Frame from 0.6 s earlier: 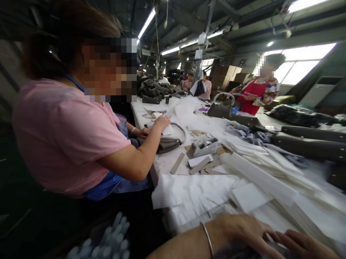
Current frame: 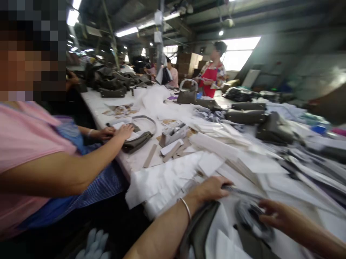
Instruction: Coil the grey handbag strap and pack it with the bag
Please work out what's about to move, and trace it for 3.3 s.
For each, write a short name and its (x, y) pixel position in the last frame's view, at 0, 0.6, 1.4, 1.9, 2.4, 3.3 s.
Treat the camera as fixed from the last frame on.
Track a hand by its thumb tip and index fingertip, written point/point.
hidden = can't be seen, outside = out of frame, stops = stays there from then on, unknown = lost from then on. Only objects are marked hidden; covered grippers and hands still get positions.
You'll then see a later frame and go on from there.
coiled grey handbag strap: (253, 218) (242, 205) (252, 213) (247, 210) (248, 213) hidden
short cardboard wrapping strip: hidden hidden hidden hidden (163, 140) (198, 160)
left hand: (228, 195)/(236, 186) (225, 192)/(237, 187) (226, 194)/(237, 188) (223, 177)/(226, 171) (171, 154)/(171, 152) (191, 169)/(189, 171)
right hand: (262, 218)/(256, 212) (251, 201)/(246, 191) (257, 205)/(259, 207) (256, 203)/(239, 191) (256, 206)/(239, 189) (236, 215)/(227, 198)

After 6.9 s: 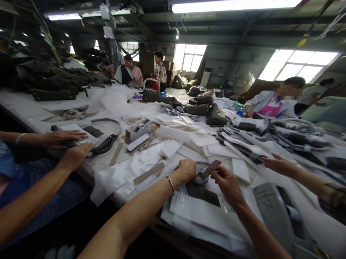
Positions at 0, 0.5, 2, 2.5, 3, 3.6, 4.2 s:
coiled grey handbag strap: (201, 174) (199, 171) (191, 165) (190, 165) (193, 167) (192, 169) (190, 173)
short cardboard wrapping strip: (211, 169) (209, 170) (190, 158) (190, 158) (194, 153) (195, 159) (193, 161)
left hand: (197, 174)/(193, 170) (194, 169)/(192, 159) (191, 150)/(189, 164) (196, 155)/(195, 156) unknown
right hand: (210, 169)/(210, 170) (210, 172)/(211, 172) (196, 161)/(192, 161) (197, 164)/(190, 160) (196, 162)/(192, 162) (194, 158)/(200, 162) (191, 161)/(198, 161)

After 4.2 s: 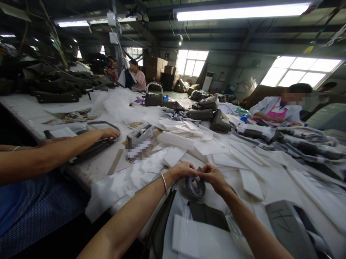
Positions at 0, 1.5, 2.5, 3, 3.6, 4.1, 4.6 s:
short cardboard wrapping strip: (198, 171) hidden (198, 177) (192, 175) (189, 173) stops
left hand: (197, 176)/(195, 175) (196, 176)/(192, 172) (196, 175)/(192, 170) (195, 174)/(191, 170) stops
right hand: (197, 172)/(204, 172) (199, 189)/(191, 168) unknown

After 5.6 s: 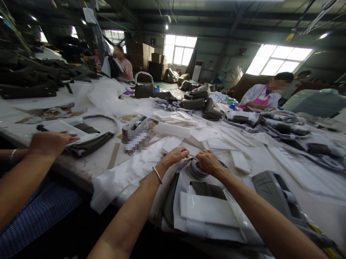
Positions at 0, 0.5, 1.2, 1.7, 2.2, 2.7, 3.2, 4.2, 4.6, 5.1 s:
coiled grey handbag strap: (198, 168) (205, 167) stops
brown hang tag with string: hidden hidden hidden hidden hidden hidden (159, 167) (165, 169) (166, 169) (175, 184)
left hand: (188, 153)/(189, 155) (179, 165)/(181, 166) (149, 147)/(146, 146) (153, 153)/(153, 155) (155, 173)/(156, 173) (156, 161)/(155, 162) (160, 147)/(158, 145) (166, 155)/(163, 156) (167, 152)/(166, 154) (179, 167)/(179, 162)
right hand: (198, 163)/(197, 161) (204, 162)/(200, 159) (181, 195)/(173, 194) (180, 197)/(180, 205) (181, 197)/(179, 204) (181, 197)/(180, 203) (180, 168)/(177, 165) (172, 147)/(174, 148) (168, 157)/(172, 162) (182, 148)/(183, 153)

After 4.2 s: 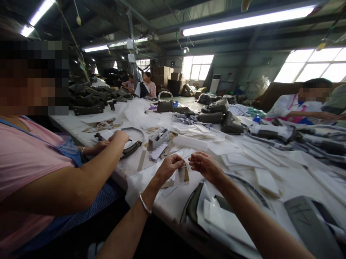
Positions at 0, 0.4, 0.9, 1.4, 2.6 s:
brown hang tag with string: (185, 174) (186, 174) (194, 187) (216, 185) hidden
left hand: (186, 162)/(183, 163) (187, 159)/(186, 161) (197, 173)/(197, 169) (208, 172)/(208, 171) (200, 177)/(202, 179)
right hand: (191, 155)/(193, 157) (189, 163)/(192, 168) (200, 157)/(201, 162) (224, 154)/(224, 157) (204, 179)/(207, 182)

